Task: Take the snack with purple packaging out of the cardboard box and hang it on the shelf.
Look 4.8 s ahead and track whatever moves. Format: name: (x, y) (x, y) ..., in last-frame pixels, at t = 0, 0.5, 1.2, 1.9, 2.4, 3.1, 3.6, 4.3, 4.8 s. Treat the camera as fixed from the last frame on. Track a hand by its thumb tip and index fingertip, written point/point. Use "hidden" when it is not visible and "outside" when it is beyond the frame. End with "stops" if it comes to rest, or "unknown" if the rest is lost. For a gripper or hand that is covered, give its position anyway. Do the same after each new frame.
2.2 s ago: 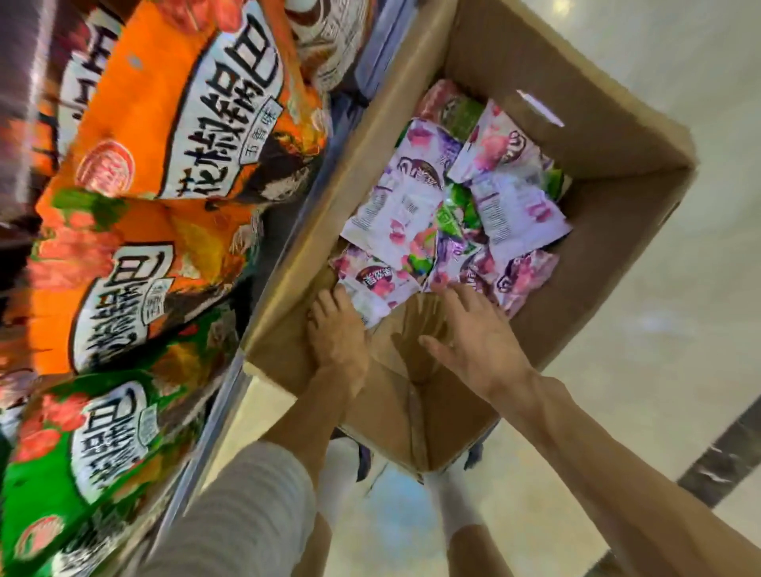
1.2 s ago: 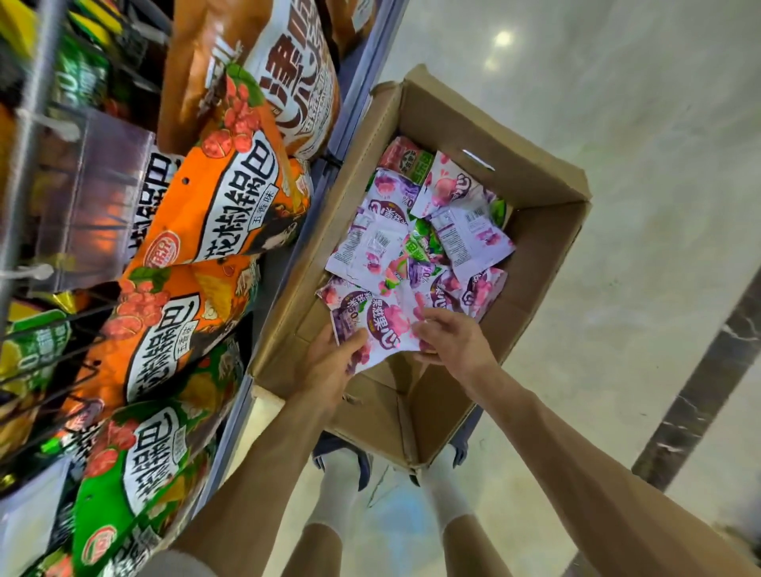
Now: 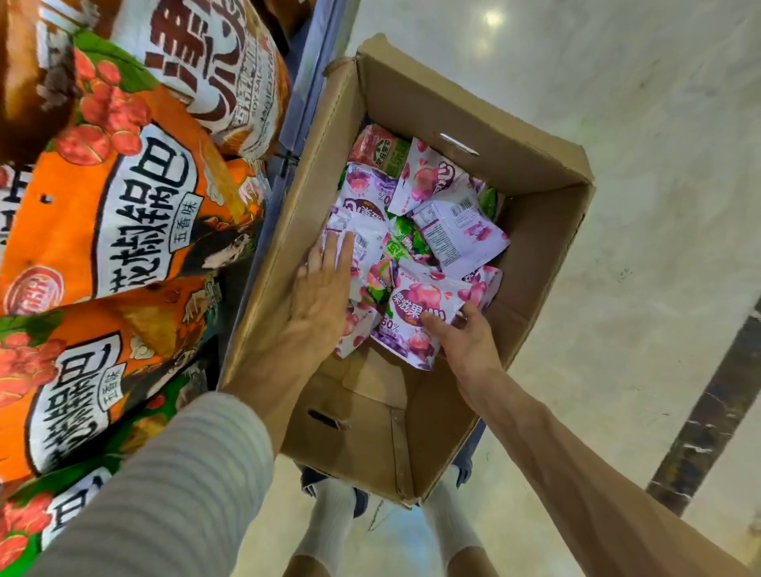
purple grape candy packet: (419, 315) (431, 313) (429, 309) (432, 341) hidden hidden hidden hidden hidden
purple grape candy packet: (351, 247) (356, 313) (349, 265) (334, 318) hidden hidden hidden hidden hidden
left hand: (341, 310)/(343, 231) (328, 328)/(337, 307) (354, 297)/(316, 282) (336, 339)/(320, 324) unknown
right hand: (426, 311)/(437, 299) (436, 309)/(446, 300) (435, 303)/(446, 295) (442, 332)/(450, 328) unknown

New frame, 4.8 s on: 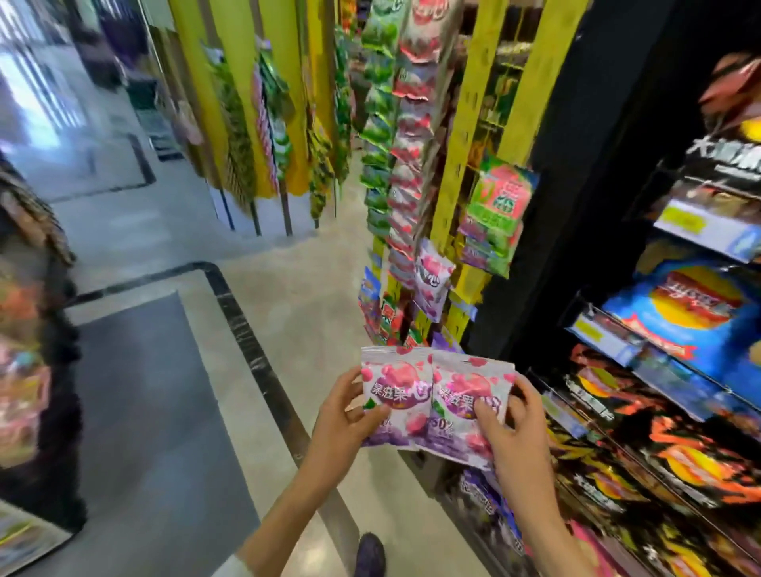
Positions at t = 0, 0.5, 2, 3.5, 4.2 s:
purple grape candy packet: (467, 407) (427, 266) (433, 282) (428, 224) (427, 223)
purple grape candy packet: (397, 396) (376, 258) (428, 250) (410, 256) (410, 256)
left hand: (388, 405)/(373, 367) (364, 262)/(358, 233) (414, 245)/(424, 220) (410, 223)/(421, 206) (387, 264)/(403, 237)
right hand: (476, 402)/(501, 372) (434, 258)/(448, 240) (439, 279)/(463, 266) (420, 235)/(444, 211) (396, 266)/(431, 245)

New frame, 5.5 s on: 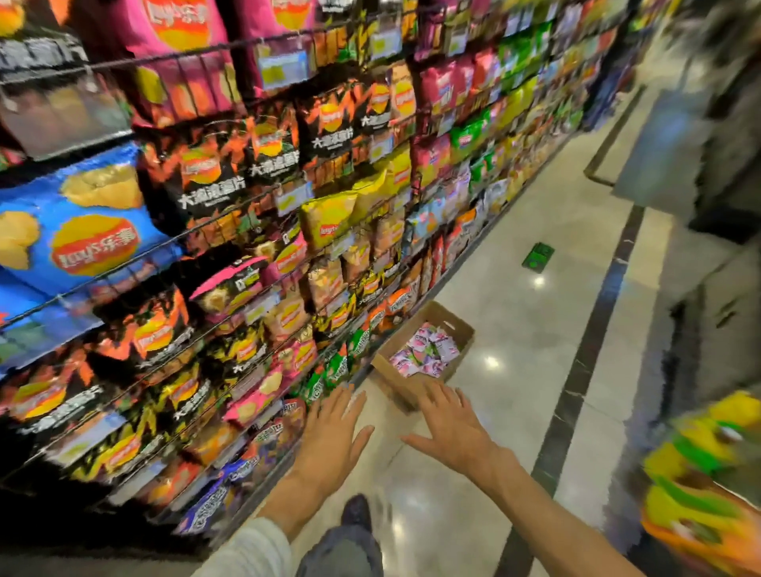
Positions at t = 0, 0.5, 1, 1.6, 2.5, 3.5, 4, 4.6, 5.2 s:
purple grape candy packet: hidden hidden hidden (429, 300) (422, 342) (416, 356) (412, 357) (404, 357) (413, 341)
purple grape candy packet: (446, 349) (446, 349) (446, 349) (446, 349) (446, 349) (445, 346) (441, 343) (431, 355) (435, 343)
left hand: (368, 420)/(357, 409) (406, 318)/(396, 319) (430, 268)/(422, 269) (426, 309)/(418, 312) (408, 344)/(407, 344) (410, 360)/(409, 358) (406, 360)/(406, 357) (400, 359)/(399, 356) (411, 345)/(412, 342)
right hand: (400, 431)/(411, 381) (431, 337)/(446, 308) (450, 286)/(456, 269) (440, 317)/(443, 313) (429, 347)/(430, 346) (450, 359)/(443, 341) (453, 350)/(440, 338) (432, 351)/(440, 354) (435, 341)/(436, 343)

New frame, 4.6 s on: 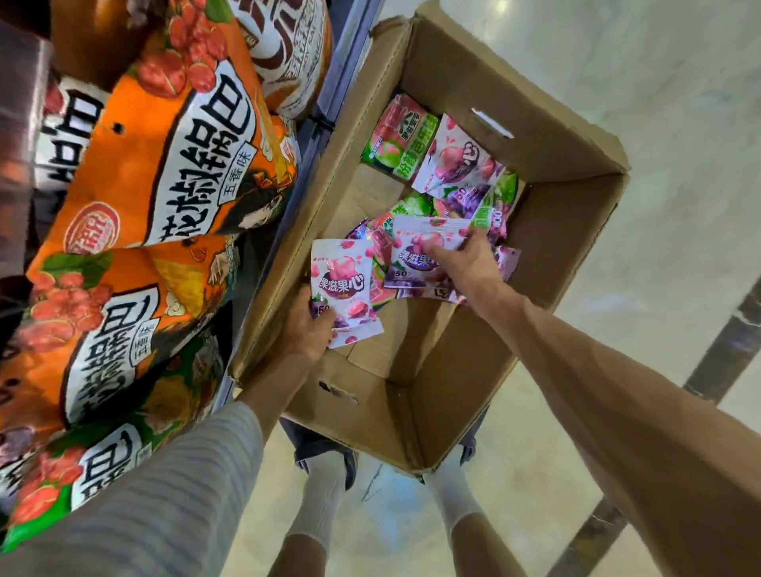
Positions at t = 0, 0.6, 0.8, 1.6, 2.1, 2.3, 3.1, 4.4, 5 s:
purple grape candy packet: (342, 282) (358, 321) (380, 388) hidden hidden hidden hidden hidden hidden
purple grape candy packet: (426, 252) (455, 321) (529, 407) hidden hidden hidden hidden hidden hidden
left hand: (331, 307)/(326, 282) (351, 350)/(353, 330) (374, 433)/(374, 400) unknown
right hand: (429, 248)/(453, 238) (454, 326)/(456, 316) (537, 405)/(521, 380) unknown

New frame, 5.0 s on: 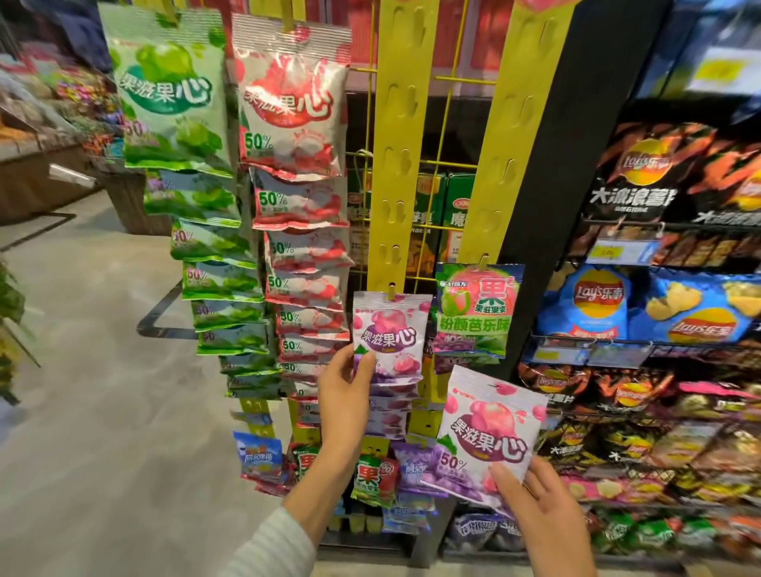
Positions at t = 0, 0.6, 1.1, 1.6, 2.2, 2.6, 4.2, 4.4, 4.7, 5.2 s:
purple grape candy packet: (390, 338) (390, 361) (390, 361) (390, 361) (390, 361) (390, 361) hidden hidden hidden hidden
purple grape candy packet: (486, 438) (432, 391) (397, 283) (396, 308) (391, 304) (391, 304) hidden hidden hidden hidden
left hand: (371, 349)/(357, 339) (402, 406)/(404, 386) (369, 297)/(366, 270) (368, 330)/(368, 297) (376, 441)/(372, 399) (469, 544)/(455, 491) outside outside unknown
right hand: (487, 474)/(495, 453) (442, 417)/(444, 398) (422, 309)/(436, 262) (415, 343)/(426, 295) (422, 454)/(442, 390) (515, 572)/(535, 491) outside outside outside outside

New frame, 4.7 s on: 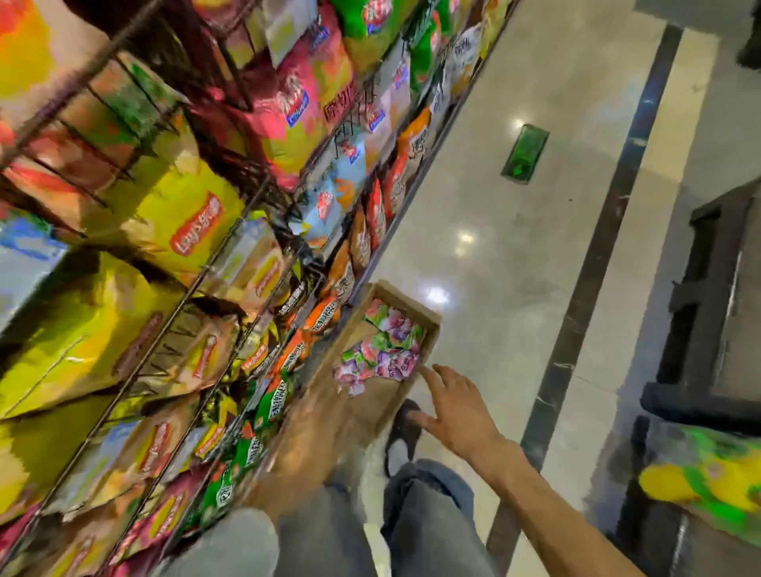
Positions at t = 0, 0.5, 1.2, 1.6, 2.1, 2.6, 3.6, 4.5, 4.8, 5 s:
purple grape candy packet: hidden (350, 360) (355, 382) (357, 368) (354, 371) (353, 362) (350, 374) (359, 433) outside outside
purple grape candy packet: hidden (403, 355) (403, 355) (403, 358) (404, 362) (390, 348) (374, 331) (359, 375) (279, 532) outside
right hand: (409, 411)/(421, 365) (384, 370)/(394, 347) (378, 374)/(388, 363) (390, 363)/(387, 371) (397, 362)/(395, 369) (395, 357)/(392, 355) (382, 323)/(377, 326) (357, 356)/(372, 352) (308, 506)/(300, 481) outside

